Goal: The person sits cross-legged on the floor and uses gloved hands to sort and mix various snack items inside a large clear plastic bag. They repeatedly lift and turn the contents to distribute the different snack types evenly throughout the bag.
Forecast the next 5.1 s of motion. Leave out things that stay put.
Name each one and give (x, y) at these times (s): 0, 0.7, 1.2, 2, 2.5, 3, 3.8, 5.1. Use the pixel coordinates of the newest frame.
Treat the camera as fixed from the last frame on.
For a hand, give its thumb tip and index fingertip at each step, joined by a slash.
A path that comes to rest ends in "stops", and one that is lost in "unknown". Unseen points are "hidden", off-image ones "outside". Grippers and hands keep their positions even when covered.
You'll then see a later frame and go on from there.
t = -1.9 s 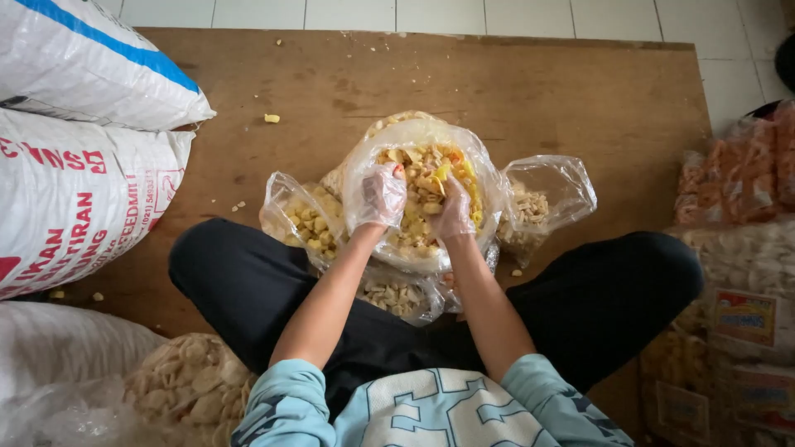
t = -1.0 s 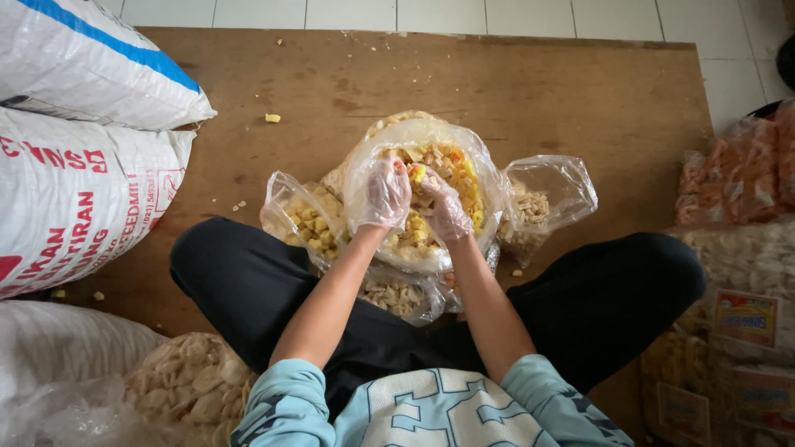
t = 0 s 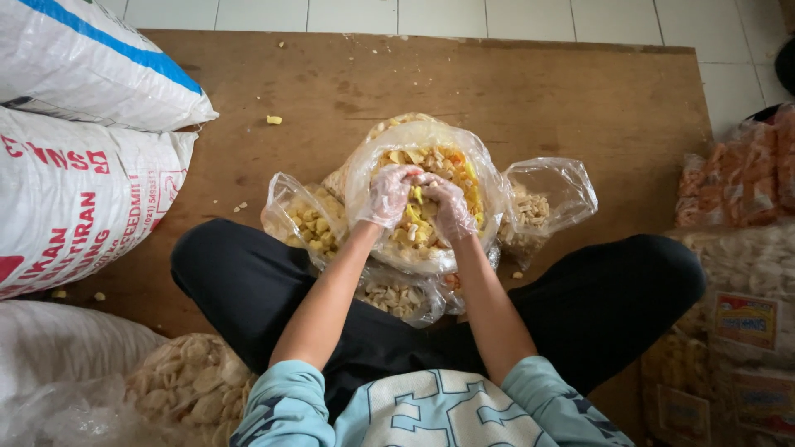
small handful of red snack pieces: (411, 178) (420, 178) (407, 172) (418, 190) (472, 253) (466, 264) (459, 278) (459, 278)
left hand: (417, 176)/(421, 176) (429, 181)/(431, 178) (414, 173)/(416, 171) (411, 189)/(405, 197) (452, 257)/(469, 265) (479, 283)/(473, 279) (423, 228)/(427, 234) (419, 192)/(409, 195)
right hand: (418, 190)/(415, 179) (420, 191)/(428, 178) (408, 179)/(413, 173) (408, 190)/(409, 183) (478, 244)/(483, 249) (472, 259)/(484, 260) (450, 230)/(456, 234) (445, 179)/(449, 203)

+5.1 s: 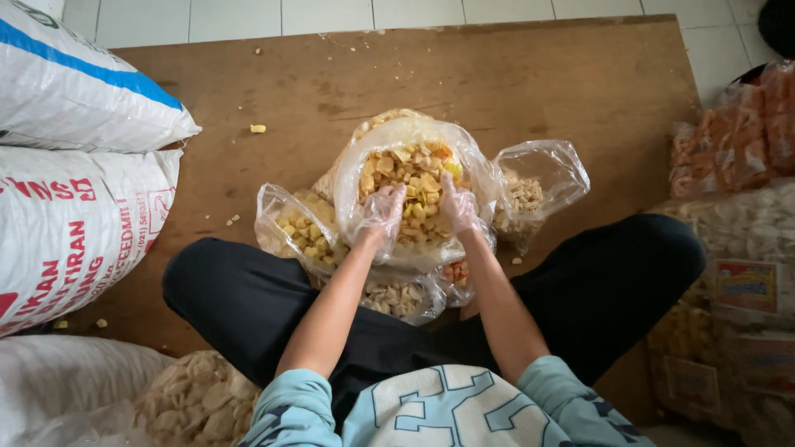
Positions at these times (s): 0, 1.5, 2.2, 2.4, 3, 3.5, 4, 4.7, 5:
small handful of pale yellow snack pieces: hidden hidden hidden hidden hidden hidden (421, 191) (401, 179) (398, 180)
left hand: (412, 189)/(402, 193) (401, 190)/(388, 185) (378, 185)/(380, 189) (384, 182)/(373, 161) (401, 207)/(409, 181) (399, 201)/(389, 190) (427, 195)/(428, 187) (413, 176)/(413, 179) (404, 176)/(400, 184)
right hand: (436, 174)/(443, 198) (430, 168)/(419, 177) (409, 186)/(423, 170) (405, 195)/(415, 165) (403, 204)/(401, 194) (414, 181)/(421, 180) (433, 172)/(419, 179) (396, 183)/(397, 176) (390, 181)/(390, 179)

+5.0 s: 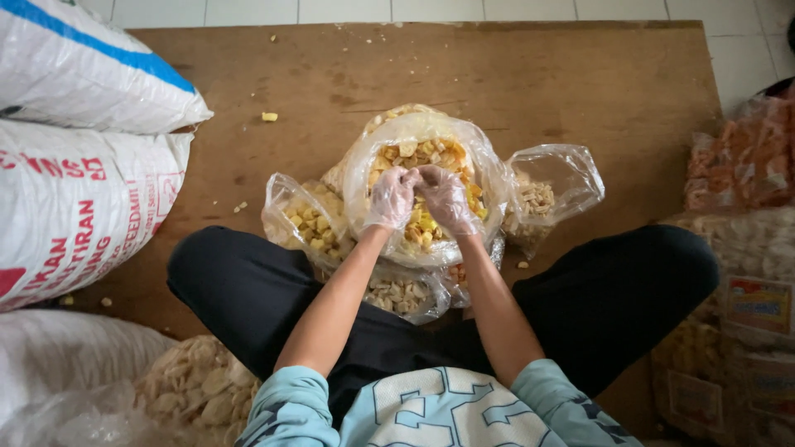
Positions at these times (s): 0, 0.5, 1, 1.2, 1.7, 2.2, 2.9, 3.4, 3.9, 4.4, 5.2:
small handful of pale yellow snack pieces: (411, 175) (375, 190) (351, 198) (319, 203) (296, 218) (308, 241) hidden hidden hidden hidden hidden
left hand: (416, 172)/(412, 180) (395, 181)/(387, 190) (364, 196)/(367, 196) (336, 194)/(334, 198) (311, 233)/(295, 202) (314, 210)/(296, 198) (394, 198)/(399, 189) (427, 192)/(397, 170) (415, 185)/(393, 176) (403, 178)/(399, 180) (404, 171)/(401, 165)
right hand: (403, 176)/(402, 174) (421, 165)/(422, 154) (420, 159)/(424, 159) (401, 181)/(405, 179) (293, 231)/(310, 216) (310, 212)/(306, 206) (423, 188)/(424, 188) (454, 196)/(457, 192) (434, 197)/(447, 202) (430, 164)/(436, 186) (438, 164)/(429, 173)

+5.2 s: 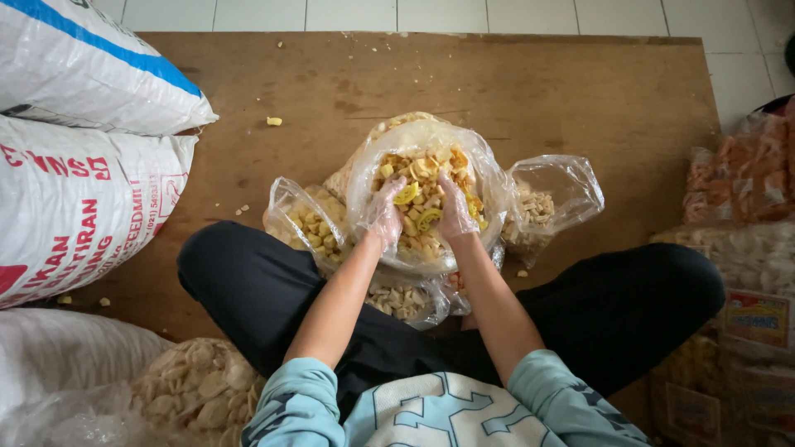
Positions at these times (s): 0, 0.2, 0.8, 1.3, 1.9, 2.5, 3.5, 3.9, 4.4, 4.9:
left hand: (406, 175)/(403, 169) (408, 183)/(401, 175) (410, 184)/(400, 170) (414, 187)/(415, 174) (418, 185)/(419, 179) (414, 184)/(413, 180) stops
right hand: (440, 169)/(430, 178) (432, 167)/(426, 180) (422, 177)/(423, 170) (409, 192)/(416, 187) (407, 190)/(415, 181) (425, 186)/(429, 169) (412, 179)/(416, 171) (413, 184)/(408, 179) (414, 184)/(416, 184) (407, 185)/(412, 188)

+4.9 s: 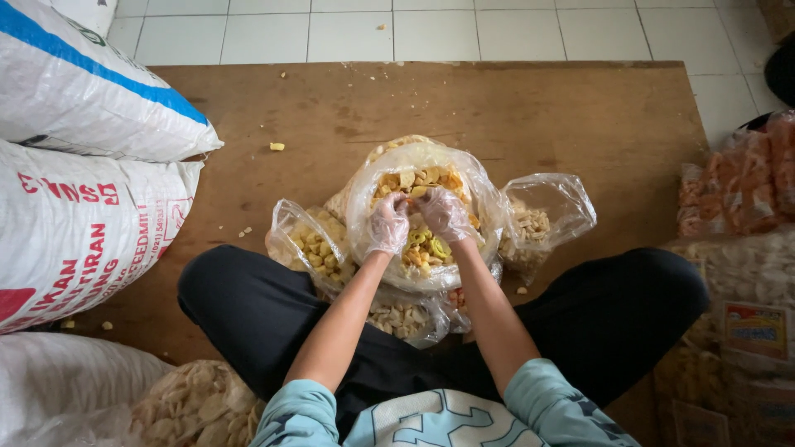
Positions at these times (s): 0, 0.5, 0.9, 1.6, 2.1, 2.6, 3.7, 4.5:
right hand: (405, 203)/(410, 206) (407, 200)/(411, 203) (408, 202)/(410, 204) (410, 204)/(413, 205) (416, 206)/(420, 208) (422, 208)/(424, 195) (412, 204)/(419, 203) (417, 206)/(418, 203)

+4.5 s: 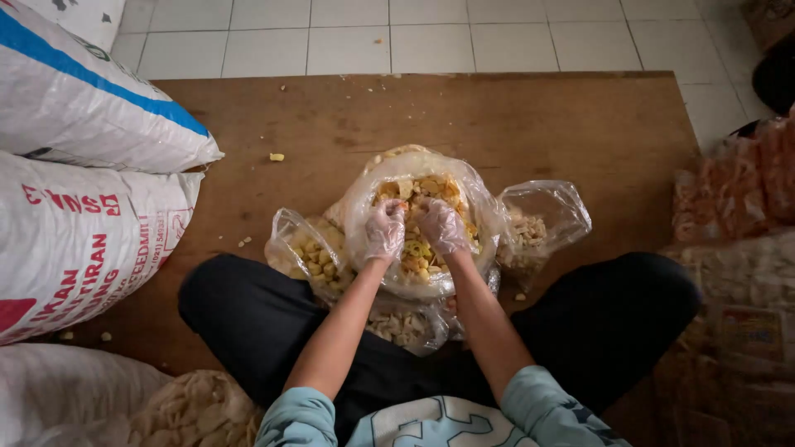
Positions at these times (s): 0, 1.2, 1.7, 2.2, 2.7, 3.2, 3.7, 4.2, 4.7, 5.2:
right hand: (414, 214)/(415, 211) (413, 205)/(418, 205) (410, 209)/(414, 211) (409, 206)/(417, 213) (414, 203)/(418, 208) (434, 206)/(435, 192) (427, 215)/(431, 206) (427, 196)/(428, 192) (438, 210)/(439, 205) (431, 209)/(447, 222)

